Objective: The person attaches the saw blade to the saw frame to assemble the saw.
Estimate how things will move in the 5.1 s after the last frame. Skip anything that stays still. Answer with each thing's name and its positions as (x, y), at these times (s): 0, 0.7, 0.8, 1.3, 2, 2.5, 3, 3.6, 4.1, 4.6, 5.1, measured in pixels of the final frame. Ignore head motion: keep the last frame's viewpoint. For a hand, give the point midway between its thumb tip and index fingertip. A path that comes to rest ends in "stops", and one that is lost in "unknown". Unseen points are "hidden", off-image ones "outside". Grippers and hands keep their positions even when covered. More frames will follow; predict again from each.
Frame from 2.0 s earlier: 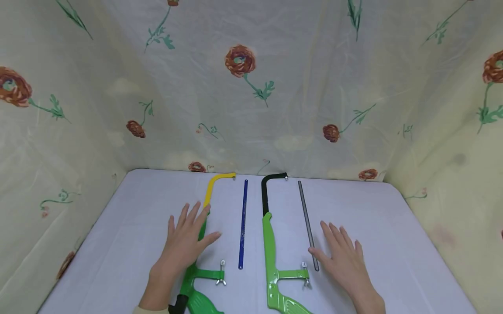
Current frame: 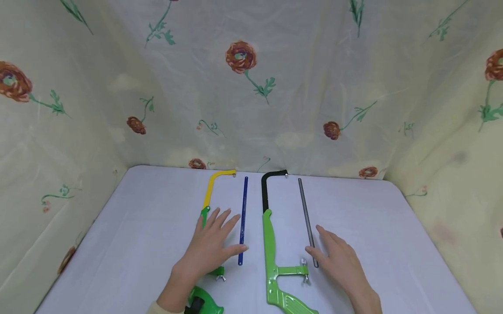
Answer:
left hand: (253, 225) (267, 233) (268, 234) (277, 239) (286, 248) (293, 251) (299, 254) (301, 258) (300, 263) (297, 266) (294, 265)

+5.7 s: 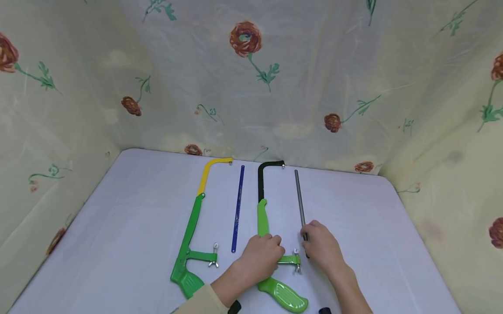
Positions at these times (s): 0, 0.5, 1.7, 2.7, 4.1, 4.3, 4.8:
right hand: (308, 233) (310, 235) (313, 235) (314, 233) (318, 232) stops

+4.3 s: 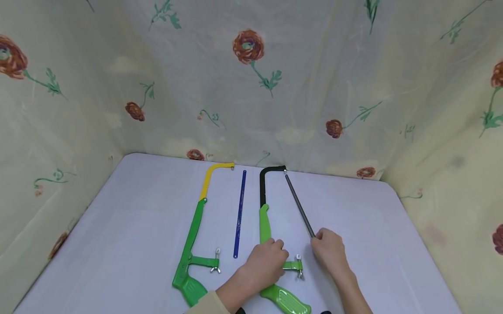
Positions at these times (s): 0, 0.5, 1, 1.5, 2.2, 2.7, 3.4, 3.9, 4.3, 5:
right hand: (321, 237) (321, 237) (321, 237) (320, 237) (315, 234) (314, 232) (312, 231) stops

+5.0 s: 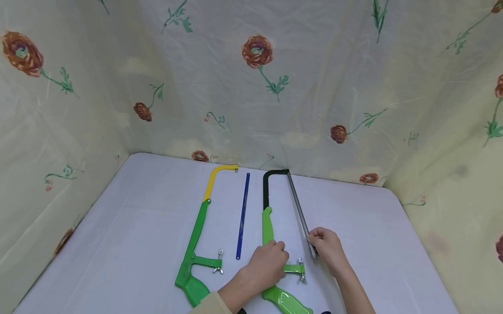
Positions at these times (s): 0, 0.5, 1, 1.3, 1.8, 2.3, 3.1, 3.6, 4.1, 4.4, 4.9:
left hand: (293, 260) (293, 260) (293, 260) (294, 260) (293, 259) (293, 259) (293, 259) (293, 259) (293, 259) (294, 260) (303, 267)
right hand: (314, 233) (313, 233) (309, 233) (309, 234) (306, 234) stops

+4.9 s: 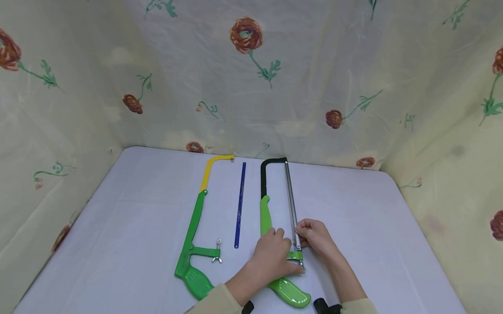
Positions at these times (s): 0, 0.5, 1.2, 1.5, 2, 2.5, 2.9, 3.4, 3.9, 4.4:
left hand: (301, 254) (300, 250) (301, 251) (301, 250) (300, 251) (301, 251) (300, 250) (301, 251) (298, 250) (293, 247)

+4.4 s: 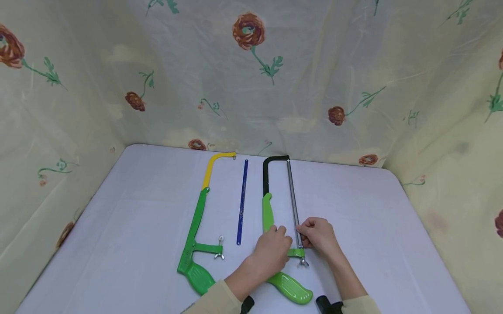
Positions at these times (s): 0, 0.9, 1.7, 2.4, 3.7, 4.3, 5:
right hand: (305, 225) (310, 230) (311, 256) (307, 259) (309, 257) (311, 257) (309, 261)

